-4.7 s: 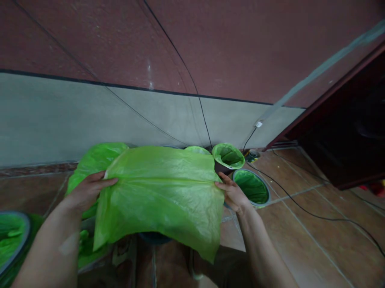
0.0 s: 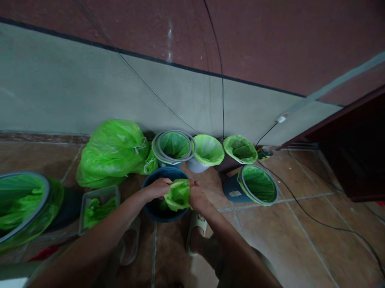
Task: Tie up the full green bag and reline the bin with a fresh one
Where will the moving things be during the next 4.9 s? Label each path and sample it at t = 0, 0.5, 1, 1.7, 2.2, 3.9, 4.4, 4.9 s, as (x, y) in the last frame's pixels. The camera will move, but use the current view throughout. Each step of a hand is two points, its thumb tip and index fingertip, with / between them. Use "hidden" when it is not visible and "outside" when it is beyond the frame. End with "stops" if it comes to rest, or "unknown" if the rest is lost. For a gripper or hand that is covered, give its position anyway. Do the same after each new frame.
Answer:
thin green plastic bin liner: (177, 196) (167, 197) (166, 183) (169, 189) (169, 187) (166, 205) (160, 198) (163, 200)
left hand: (167, 191)/(173, 188) (147, 191)/(146, 189) (173, 199)/(171, 189) (158, 207)/(165, 193) (172, 199)/(170, 196) (135, 199)/(144, 188) (129, 197)/(136, 189) (152, 179)/(156, 176)
right hand: (191, 194)/(189, 183) (188, 195)/(189, 189) (189, 191)/(187, 187) (180, 198)/(180, 192) (180, 198)/(179, 193) unknown

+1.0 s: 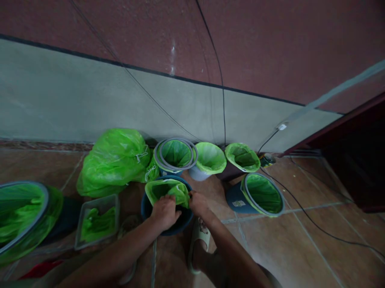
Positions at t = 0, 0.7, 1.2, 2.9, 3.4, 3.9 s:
thin green plastic bin liner: (168, 193) (170, 199) (171, 197) (167, 217) (162, 209) (164, 211)
left hand: (176, 211)/(173, 199) (159, 219)/(166, 203) (174, 210)/(172, 206) (136, 210)/(146, 198) (130, 208)/(137, 199) (153, 189)/(158, 185)
right hand: (191, 201)/(189, 197) (182, 209)/(182, 203) (182, 209)/(181, 203) unknown

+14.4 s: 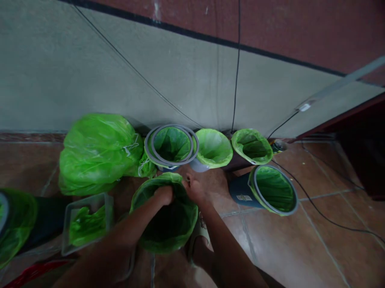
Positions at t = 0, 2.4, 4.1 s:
left hand: (177, 192)/(173, 189) (168, 187)/(162, 191) (176, 254)/(180, 237)
right hand: (184, 181)/(186, 175) (177, 174)/(177, 170) (201, 228)/(197, 223)

